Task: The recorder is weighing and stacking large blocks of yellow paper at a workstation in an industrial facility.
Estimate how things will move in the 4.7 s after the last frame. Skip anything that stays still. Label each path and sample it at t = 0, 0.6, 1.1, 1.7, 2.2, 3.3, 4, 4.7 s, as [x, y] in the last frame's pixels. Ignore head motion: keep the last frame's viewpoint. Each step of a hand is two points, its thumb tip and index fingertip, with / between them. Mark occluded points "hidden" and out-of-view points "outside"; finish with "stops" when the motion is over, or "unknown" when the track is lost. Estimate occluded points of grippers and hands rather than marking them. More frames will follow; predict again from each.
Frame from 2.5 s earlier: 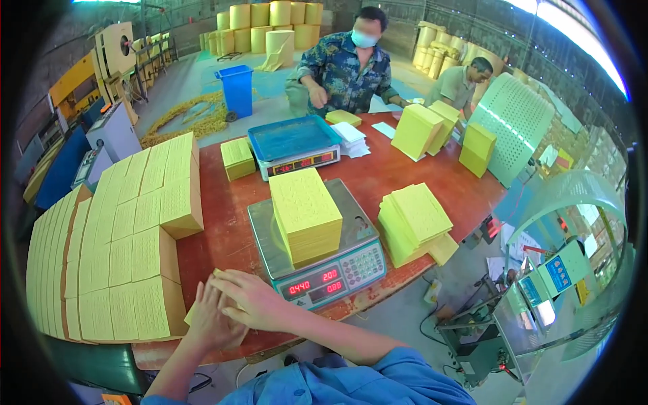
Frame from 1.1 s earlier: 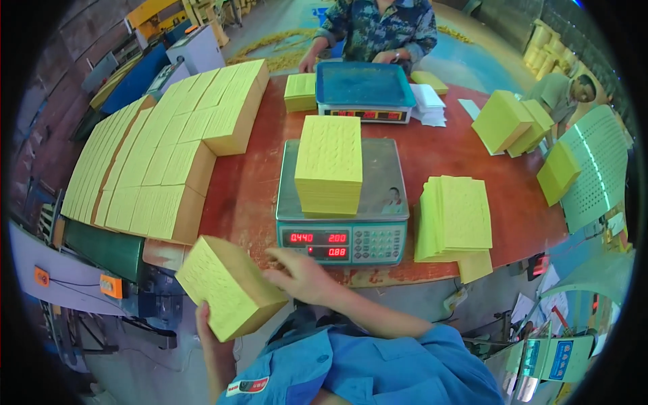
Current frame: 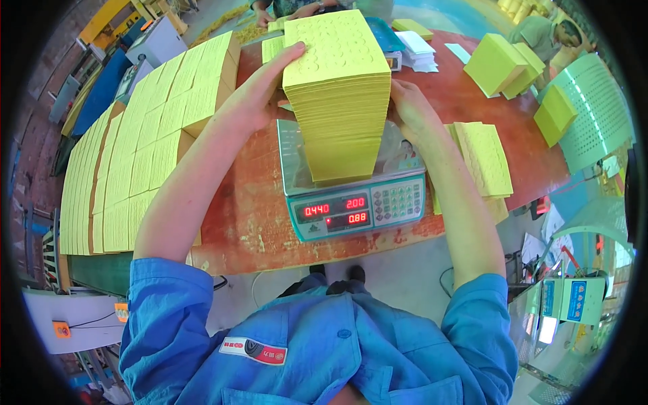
left hand: [301, 44]/[310, 57] [302, 53]/[305, 62] [284, 87]/[305, 89] [253, 239]/[232, 221] [253, 240]/[234, 224] [445, 243]/[458, 231] [473, 199]/[480, 172] [480, 186]/[488, 177]
right hand: [379, 70]/[364, 85] [375, 77]/[363, 94] [380, 88]/[359, 91] [405, 273]/[393, 270] [397, 274]/[387, 267] [416, 280]/[408, 273] [481, 249]/[474, 245] [516, 198]/[500, 199]

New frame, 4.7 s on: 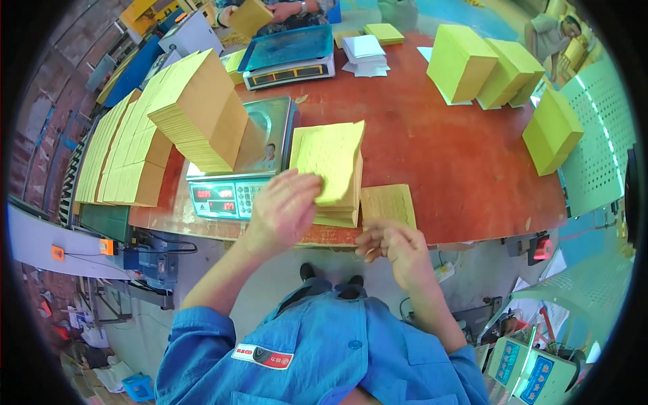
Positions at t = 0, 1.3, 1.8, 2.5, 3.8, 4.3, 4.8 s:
thin bunch of embossed yellow sheets: [329, 160] [333, 168] [327, 166] [357, 161] stops
small batch of yellow paper sheets: hidden hidden hidden [139, 119] [170, 106] [167, 104] [134, 208]
left hand: [308, 201]/[316, 191] [307, 218]/[294, 169] [299, 210]/[295, 174] [305, 208]/[301, 173] [179, 121]/[179, 114] [173, 113]/[174, 115] [179, 249]/[177, 242]
right hand: [388, 230]/[367, 226] [360, 167]/[366, 148] [362, 165]/[369, 148] [423, 238]/[432, 224] [224, 262]/[229, 257] [215, 253]/[218, 246] [192, 221]/[190, 223]

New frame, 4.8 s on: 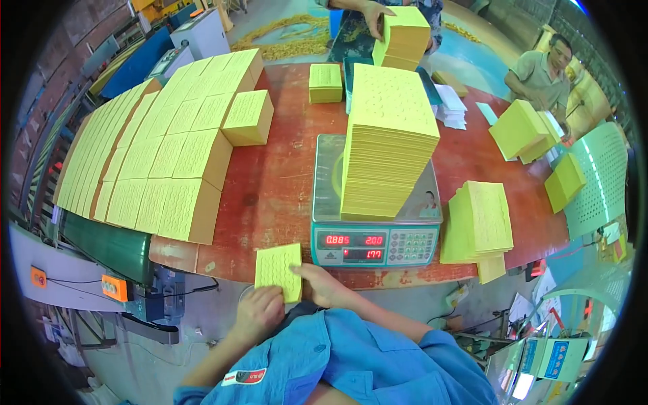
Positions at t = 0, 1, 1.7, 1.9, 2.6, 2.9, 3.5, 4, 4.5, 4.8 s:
small batch of yellow paper sheets: [278, 271] [384, 79] [391, 92] [394, 94] hidden hidden hidden [395, 97] stops
embossed yellow paper sheet: hidden hidden hidden hidden hidden hidden hidden [399, 96] [400, 83] [415, 203]
left hand: [280, 306]/[281, 298] [350, 68]/[348, 78] [359, 77]/[351, 88] [359, 77]/[352, 89] [252, 253]/[257, 261] [260, 270]/[265, 277] [277, 243]/[283, 247] [386, 117]/[392, 104] [387, 103]/[388, 100] [418, 270]/[427, 269]
right hand: [291, 267]/[278, 267] [407, 76]/[417, 62] [414, 94]/[425, 79] [416, 96]/[426, 84] [435, 238]/[429, 232] [432, 249]/[427, 242] [436, 254]/[432, 247] [404, 275]/[397, 271] [402, 277]/[395, 273] [474, 252]/[441, 228]

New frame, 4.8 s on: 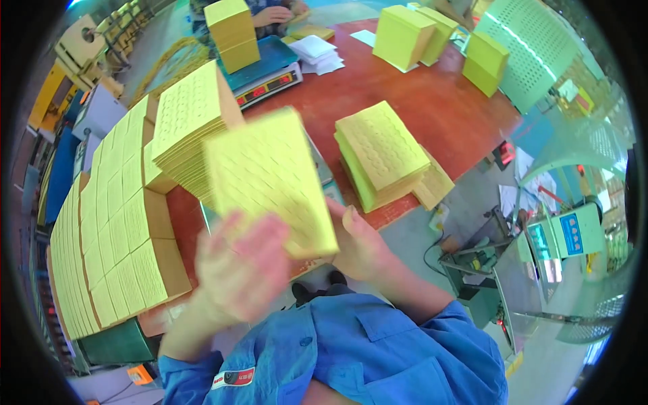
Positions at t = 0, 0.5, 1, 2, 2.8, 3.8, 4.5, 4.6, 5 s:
block of yellow paper: [194, 124] [194, 124] [194, 124] [194, 124] [212, 140] [190, 187] [423, 85] [433, 85] [438, 70]
block of yellow paper: [208, 187] [208, 187] [208, 187] [208, 187] [222, 201] [247, 228] [471, 151] [466, 134] [455, 101]
small batch of yellow paper sheets: [187, 106] [187, 106] [187, 106] [187, 106] [201, 111] [156, 173] [374, 46] [412, 59] [431, 56]
embossed yellow paper sheet: [269, 184] [402, 129] [370, 119] [149, 159] [154, 166] stops
left hand: [275, 259]/[276, 257] [272, 262]/[271, 249] [209, 273]/[208, 265] [143, 158]/[146, 152] [155, 104]/[175, 101] [150, 174]/[171, 171] [339, 49]/[353, 52] [404, 46]/[407, 57] [434, 55]/[433, 62]
right hand: [343, 207]/[297, 198] [424, 140]/[419, 115] [398, 120]/[385, 97] [244, 263]/[238, 245] [263, 109]/[266, 108] [262, 226]/[246, 229] [476, 151]/[450, 142] [472, 134]/[449, 131] [460, 97]/[449, 102]

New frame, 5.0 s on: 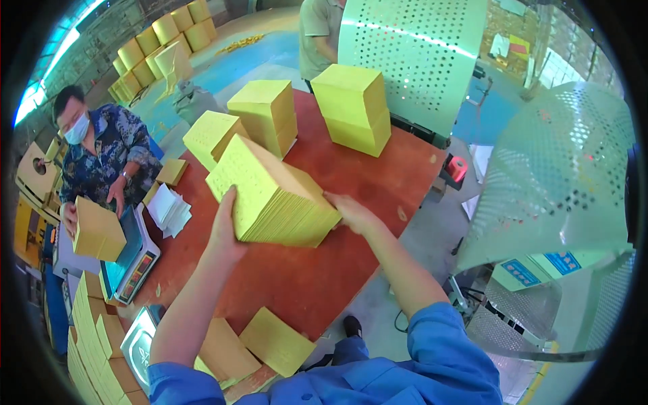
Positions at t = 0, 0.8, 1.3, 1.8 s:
block of yellow paper: [261, 192] [329, 101] [328, 114] [328, 114]
block of yellow paper: [309, 213] [352, 140] stops
small batch of yellow paper sheets: [241, 182] [327, 86] [320, 99] [320, 99]
left hand: [232, 189]/[250, 186] [325, 94]/[316, 103] [140, 391]/[136, 383] [145, 404]/[131, 397]
right hand: [326, 192]/[316, 204] [363, 195]/[359, 187] [286, 238]/[272, 231] outside

